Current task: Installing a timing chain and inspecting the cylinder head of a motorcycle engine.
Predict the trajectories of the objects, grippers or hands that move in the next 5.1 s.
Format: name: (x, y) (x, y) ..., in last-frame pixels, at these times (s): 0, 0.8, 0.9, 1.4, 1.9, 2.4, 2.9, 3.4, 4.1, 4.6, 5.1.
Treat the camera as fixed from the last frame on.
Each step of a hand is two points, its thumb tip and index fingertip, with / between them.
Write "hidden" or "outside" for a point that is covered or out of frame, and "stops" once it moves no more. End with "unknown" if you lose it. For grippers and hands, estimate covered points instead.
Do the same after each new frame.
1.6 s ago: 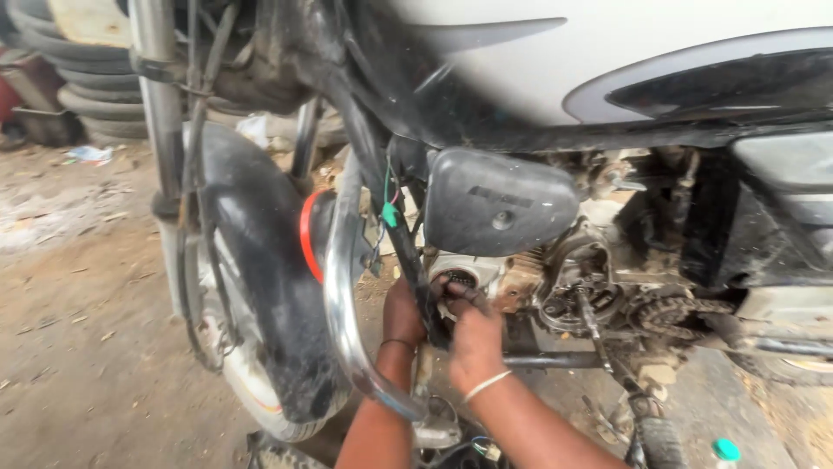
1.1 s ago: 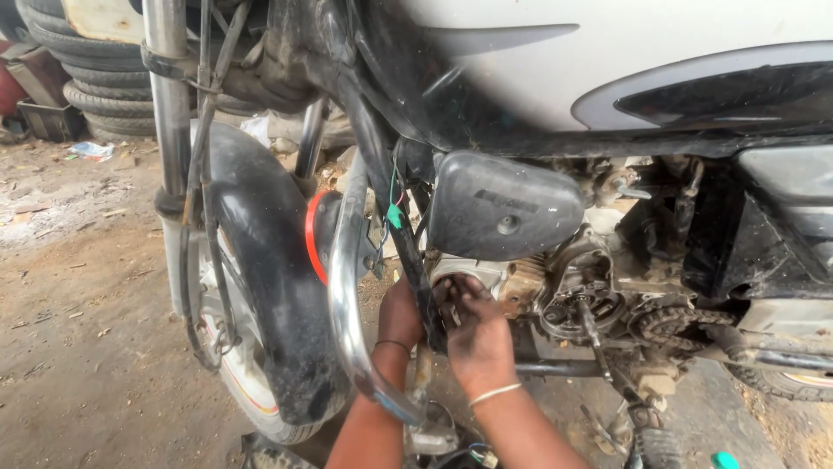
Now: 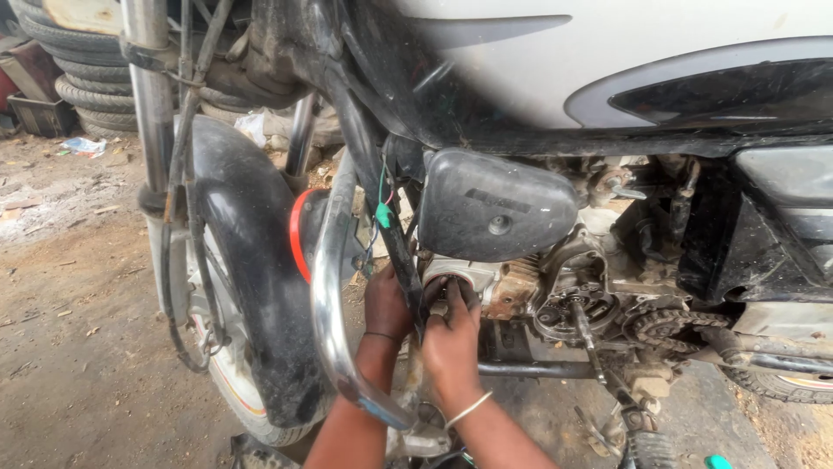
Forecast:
left hand: (442, 282)/(421, 257) (440, 276)/(413, 240) (443, 277)/(415, 243) (444, 279)/(412, 249) (438, 279)/(409, 252) (441, 278)/(409, 245) (442, 280)/(409, 244) (448, 282)/(418, 247) (446, 283)/(414, 246) (448, 288)/(415, 246) (424, 322)/(411, 281)
right hand: (439, 319)/(453, 283) (437, 318)/(465, 277) (436, 317)/(464, 281) (437, 313)/(465, 284) (447, 337)/(435, 306) (469, 339)/(450, 307) (477, 331)/(461, 301) (514, 354)/(524, 331) (529, 325)/(535, 323) (523, 338)/(547, 312) (514, 345)/(514, 320)

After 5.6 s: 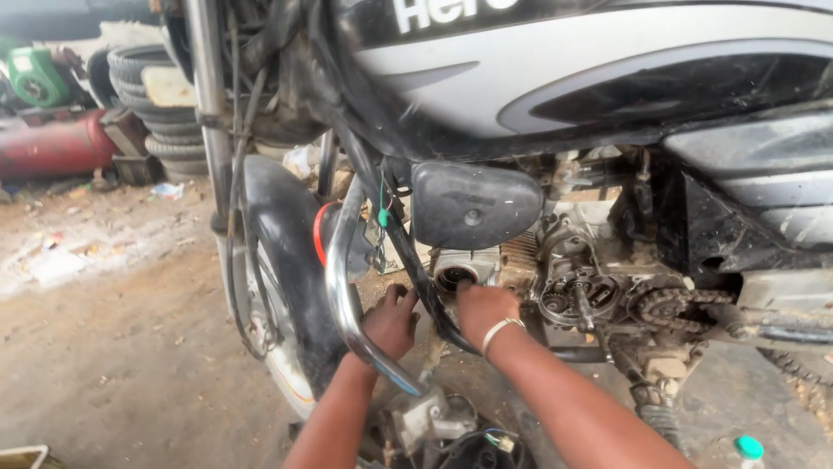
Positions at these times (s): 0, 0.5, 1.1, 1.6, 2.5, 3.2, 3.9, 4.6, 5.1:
round toothed cam sprocket: (454, 276) (460, 276) (483, 278) (483, 281) (487, 277) (489, 278) (478, 282) (481, 280) (474, 273)
left hand: (413, 319)/(415, 291) (418, 404)/(421, 390) (525, 308)/(507, 289) (523, 303)/(502, 284) (530, 314)/(507, 280) (536, 312)/(506, 281) (530, 315)/(504, 287) (527, 313)/(501, 280) (514, 304)/(488, 282)
right hand: (471, 306)/(470, 293) (489, 309)/(487, 300) (580, 320)/(590, 305) (576, 307)/(575, 290) (573, 300)/(575, 300) (582, 293)/(593, 298) (560, 306)/(555, 314) (563, 296)/(561, 290) (559, 301)/(565, 281)

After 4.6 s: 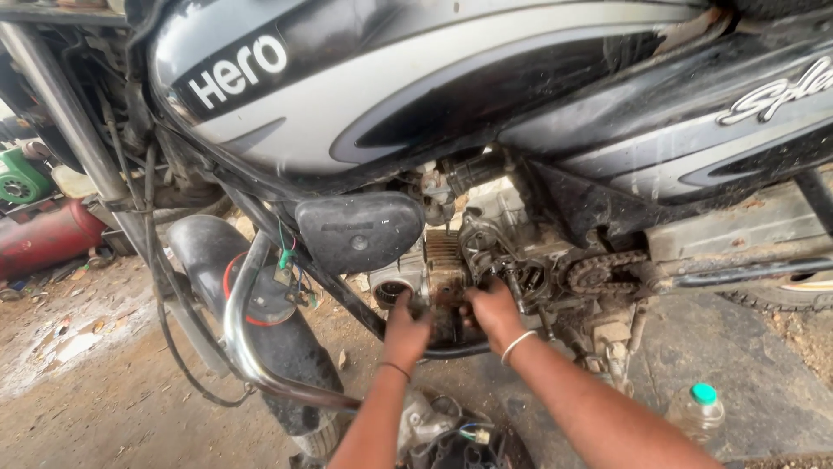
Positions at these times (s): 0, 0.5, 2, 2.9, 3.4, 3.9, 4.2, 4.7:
left hand: (433, 315)/(411, 288) (422, 309)/(399, 293) (437, 319)/(412, 289) (437, 312)/(416, 286) (433, 310)/(410, 287) (436, 306)/(429, 288) (438, 308)/(419, 282) (439, 308)/(415, 283)
right hand: (467, 292)/(470, 285) (460, 298)/(471, 276) (471, 293)/(468, 306) (468, 293)/(465, 298) (468, 294)/(471, 292) (472, 296)/(472, 292) (472, 298)/(481, 280) (475, 292)/(475, 286)

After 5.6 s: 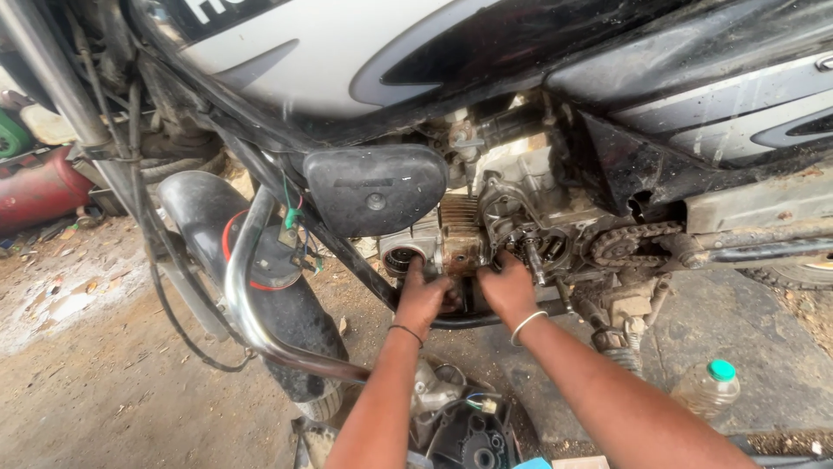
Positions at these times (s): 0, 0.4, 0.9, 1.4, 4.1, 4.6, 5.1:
round toothed cam sprocket: (404, 261) (403, 262) (400, 263) (393, 261) (412, 257) (419, 250) (418, 244)
left hand: (451, 283)/(423, 255) (443, 279)/(427, 259) (443, 279)/(420, 259) (426, 267)/(413, 253) unknown
right hand: (485, 273)/(495, 255) (487, 271)/(488, 259) (482, 274)/(483, 262) (479, 275)/(489, 254) (400, 269)/(407, 251) (411, 263)/(416, 252) (412, 274)/(431, 241)

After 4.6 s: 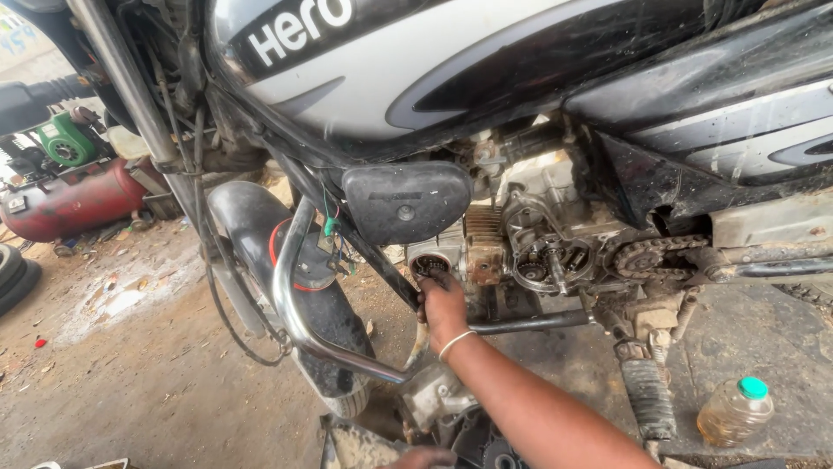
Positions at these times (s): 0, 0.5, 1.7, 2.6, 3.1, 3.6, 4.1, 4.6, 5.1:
round toothed cam sprocket: (428, 268) (427, 263) (410, 267) (411, 270) (414, 269) (418, 278) stops
right hand: (420, 281)/(426, 270) (420, 291)/(440, 260) (407, 306)/(422, 262) (417, 313)/(408, 281) (432, 314)/(424, 282) (431, 323)/(412, 288) (433, 316)/(415, 291) (448, 320)/(431, 299) (434, 329)/(431, 290)

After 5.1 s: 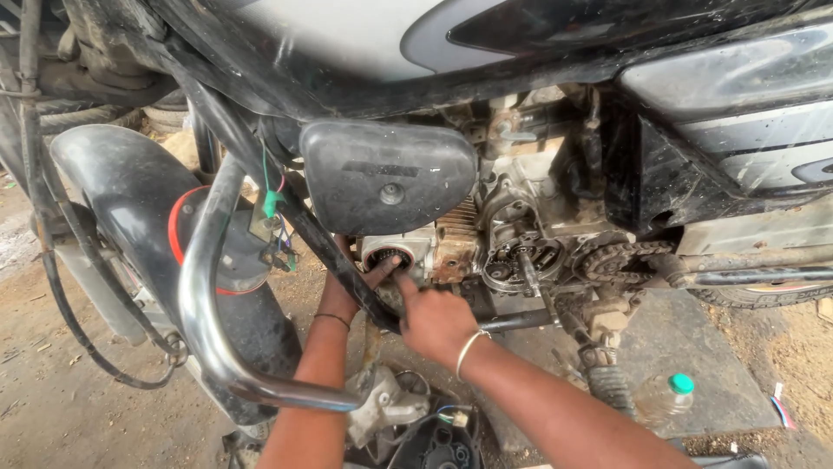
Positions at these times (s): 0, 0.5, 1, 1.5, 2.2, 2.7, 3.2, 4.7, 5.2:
thin metal timing chain: hidden (497, 275) (504, 253) (504, 252) (504, 250) (503, 250) (503, 250) (495, 252) (494, 252)
right hand: (413, 323)/(406, 276) (488, 286)/(501, 261) (477, 271)/(484, 267) (470, 280)/(476, 251) (477, 276)/(476, 260) (476, 283)/(487, 256) (476, 283)/(491, 256) (471, 294)/(487, 258) (470, 295)/(486, 257)

